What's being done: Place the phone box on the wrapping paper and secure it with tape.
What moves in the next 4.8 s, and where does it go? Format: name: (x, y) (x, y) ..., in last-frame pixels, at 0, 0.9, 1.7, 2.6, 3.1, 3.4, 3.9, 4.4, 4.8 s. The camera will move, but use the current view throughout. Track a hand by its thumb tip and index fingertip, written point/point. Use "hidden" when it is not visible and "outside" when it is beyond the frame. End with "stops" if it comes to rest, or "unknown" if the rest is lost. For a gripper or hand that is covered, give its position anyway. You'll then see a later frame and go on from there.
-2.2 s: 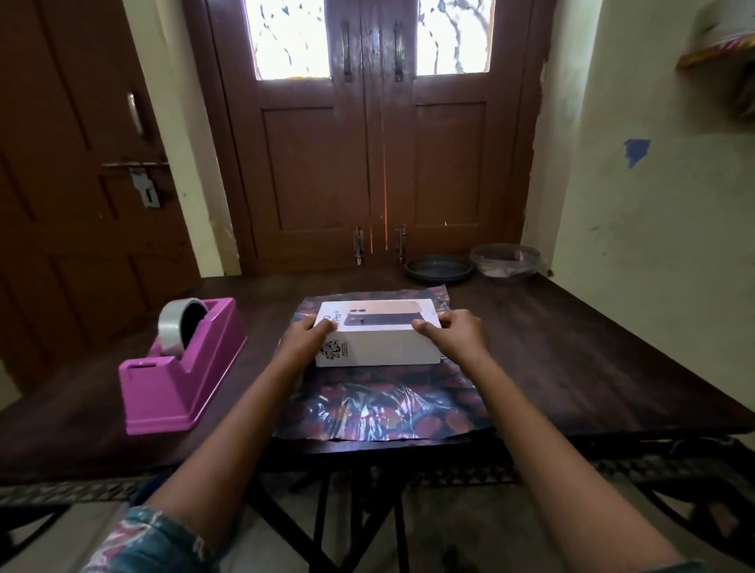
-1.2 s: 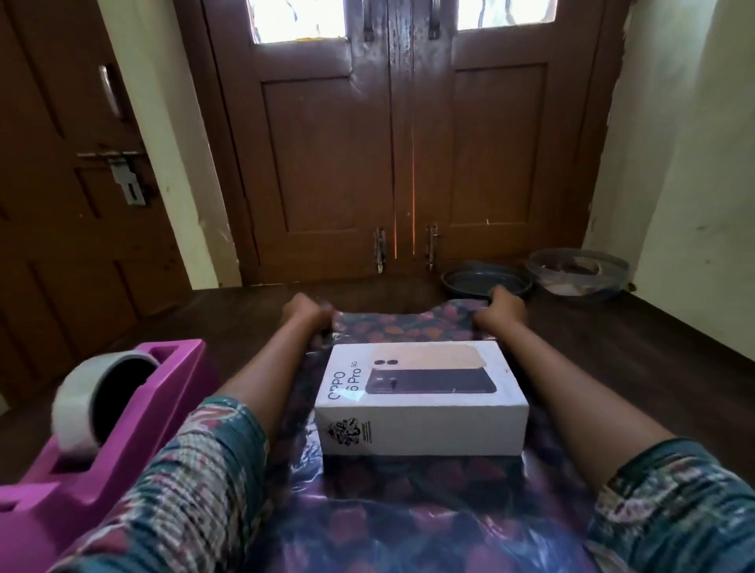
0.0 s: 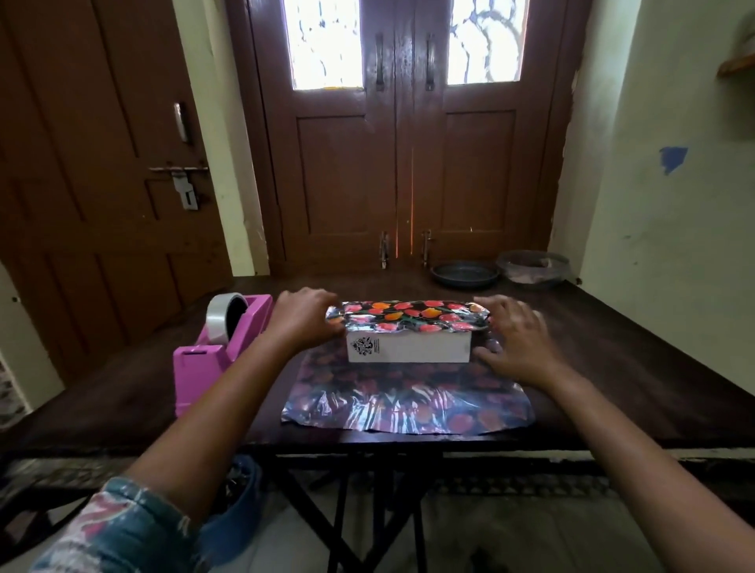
left hand: (348, 323)/(343, 299) (377, 338)/(385, 297) (380, 333)/(387, 291) (376, 335)/(380, 287) (388, 330)/(408, 298) (386, 331)/(406, 297) (380, 324)/(384, 294) (370, 340)/(376, 316) (368, 316)/(376, 293)
right hand: (472, 345)/(474, 295) (421, 371)/(434, 291) (421, 360)/(436, 290) (403, 409)/(387, 371) (404, 409)/(384, 375) (401, 393)/(388, 375) (425, 323)/(415, 306) (427, 332)/(420, 313) (428, 348)/(419, 317)

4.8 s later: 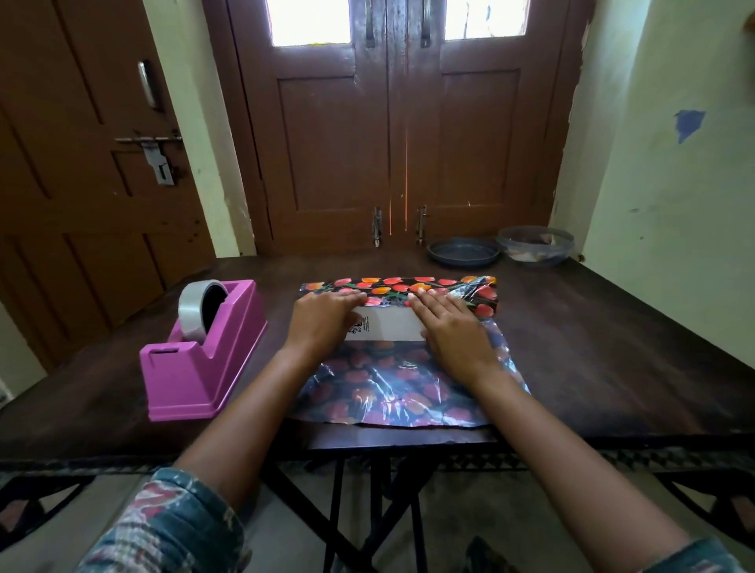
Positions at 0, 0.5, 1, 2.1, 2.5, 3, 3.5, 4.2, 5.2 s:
strip of clear tape: hidden hidden hidden hidden hidden (161, 347) (154, 363) (373, 272) (396, 306)
left hand: (362, 303)/(370, 277) (357, 330)/(369, 305) (357, 334)/(366, 312) (179, 322)/(168, 338) (175, 314)/(181, 332) (148, 353)/(151, 360) (152, 367)/(145, 387) (374, 280)/(375, 292) (396, 301)/(382, 332)
right hand: (428, 337)/(418, 302) (429, 360)/(419, 316) (395, 320)/(397, 281) (376, 342)/(390, 286) (378, 342)/(390, 287) (378, 341)/(390, 287) (380, 342)/(390, 287) (382, 348)/(395, 292) (398, 346)/(418, 277)

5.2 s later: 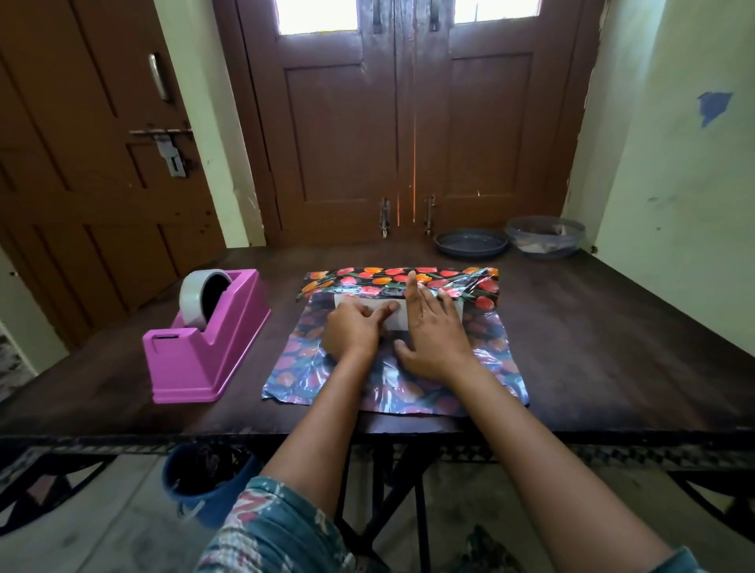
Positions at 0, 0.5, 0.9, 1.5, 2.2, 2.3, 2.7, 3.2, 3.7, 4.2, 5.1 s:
strip of clear tape: hidden hidden hidden hidden hidden hidden hidden (160, 313) (161, 339) (146, 369) (346, 285)
left hand: (395, 291)/(381, 322) (386, 292)/(380, 295) (376, 310)/(388, 290) (345, 299)/(357, 275) (236, 251)/(244, 260) (188, 262)/(190, 281) (178, 310)/(175, 317) (152, 303)/(151, 321) (164, 347)/(163, 357) (148, 368)/(151, 376) (344, 284)/(344, 297)
right hand: (395, 336)/(416, 268) (393, 337)/(413, 267) (394, 339)/(410, 272) (392, 309)/(398, 283) (352, 328)/(353, 280) (353, 328)/(354, 280) (357, 328)/(355, 279) (358, 331)/(355, 281) (357, 330)/(355, 280) (357, 333)/(357, 279) (366, 322)/(362, 281)

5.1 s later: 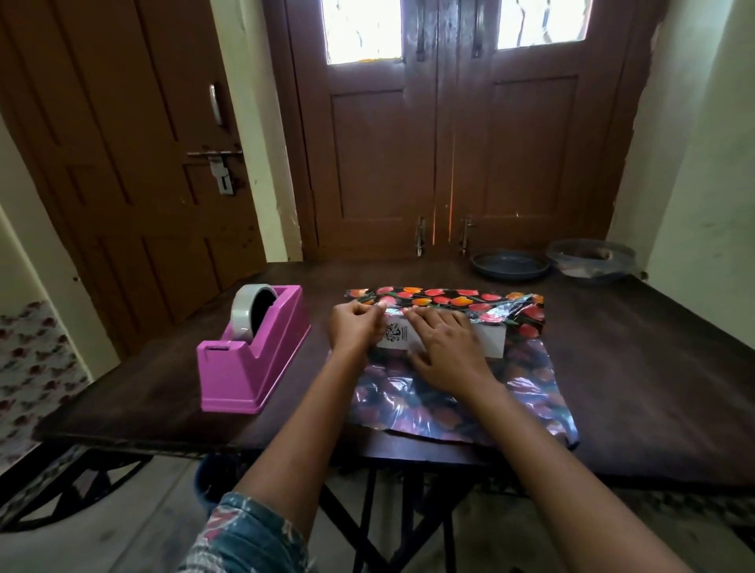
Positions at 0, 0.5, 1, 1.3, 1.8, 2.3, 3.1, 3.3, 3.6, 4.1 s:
left hand: (383, 304)/(384, 316) (385, 312)/(388, 324) (371, 326)/(357, 335) (388, 323)/(390, 309) (394, 329)/(394, 306) (396, 323)/(395, 311) (444, 334)/(446, 314) (450, 335)/(446, 314) (455, 339)/(448, 310) (448, 333)/(446, 311)
right hand: (405, 343)/(403, 302) (421, 365)/(409, 323) (415, 346)/(403, 300) (417, 349)/(404, 302) (417, 353)/(407, 299) (455, 353)/(464, 298) (449, 375)/(463, 308) (442, 386)/(452, 316) (447, 386)/(478, 309) (455, 387)/(476, 311)

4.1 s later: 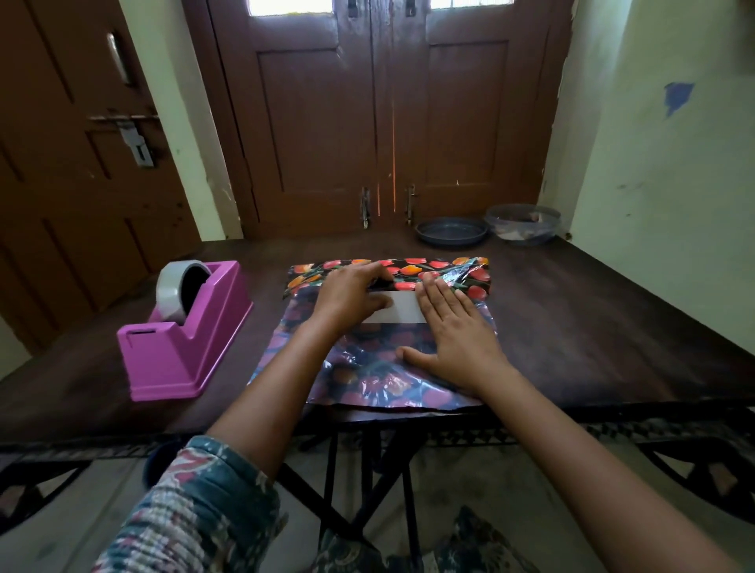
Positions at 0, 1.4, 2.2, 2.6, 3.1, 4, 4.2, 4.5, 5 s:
strip of clear tape: hidden (138, 303) (135, 344) (249, 298) (437, 268) (441, 285) stops
left hand: (393, 299)/(391, 278) (131, 289)/(149, 309) (133, 351)/(132, 362) (252, 297)/(253, 302) (436, 264)/(437, 273) (441, 276)/(415, 281) (429, 280)/(388, 285) (385, 287)/(372, 277) (424, 296)/(432, 280)
right hand: (400, 348)/(418, 275) (395, 346)/(421, 276) (395, 347)/(421, 274) (397, 345)/(421, 276) (424, 338)/(431, 284) (449, 326)/(443, 284) (455, 327)/(445, 294) (456, 329)/(444, 299) (456, 329)/(444, 302)

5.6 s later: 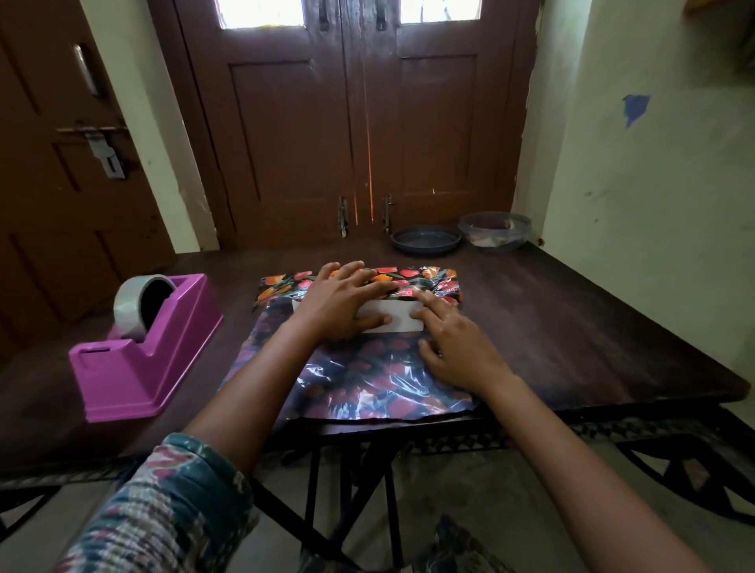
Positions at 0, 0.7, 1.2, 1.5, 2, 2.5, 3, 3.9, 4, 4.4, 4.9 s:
white phone box: (380, 313) (357, 312) (362, 318) hidden hidden hidden hidden hidden hidden hidden hidden
tulip-print wrapping paper: (356, 344) (357, 343) (379, 335) (395, 325) (357, 333) (353, 329) (357, 333) (353, 325) (352, 322) (358, 304) (353, 317)
left hand: (391, 312)/(396, 277) (357, 282)/(348, 265) (339, 287)/(319, 295) (325, 305)/(324, 314) (334, 317)/(343, 291) (333, 308)/(344, 296) (321, 283)/(325, 268) (304, 274)/(310, 274) (304, 272)/(307, 269) (295, 250)/(303, 242) (280, 276)/(289, 273)
right hand: (422, 341)/(410, 311) (372, 342)/(378, 276) (373, 284)/(389, 292) (370, 294)/(386, 298) (362, 302)/(342, 294) (372, 294)/(393, 315) (368, 282)/(381, 277) (381, 290)/(382, 271) (385, 280)/(385, 269) (394, 243)/(391, 226) (407, 264)/(394, 270)

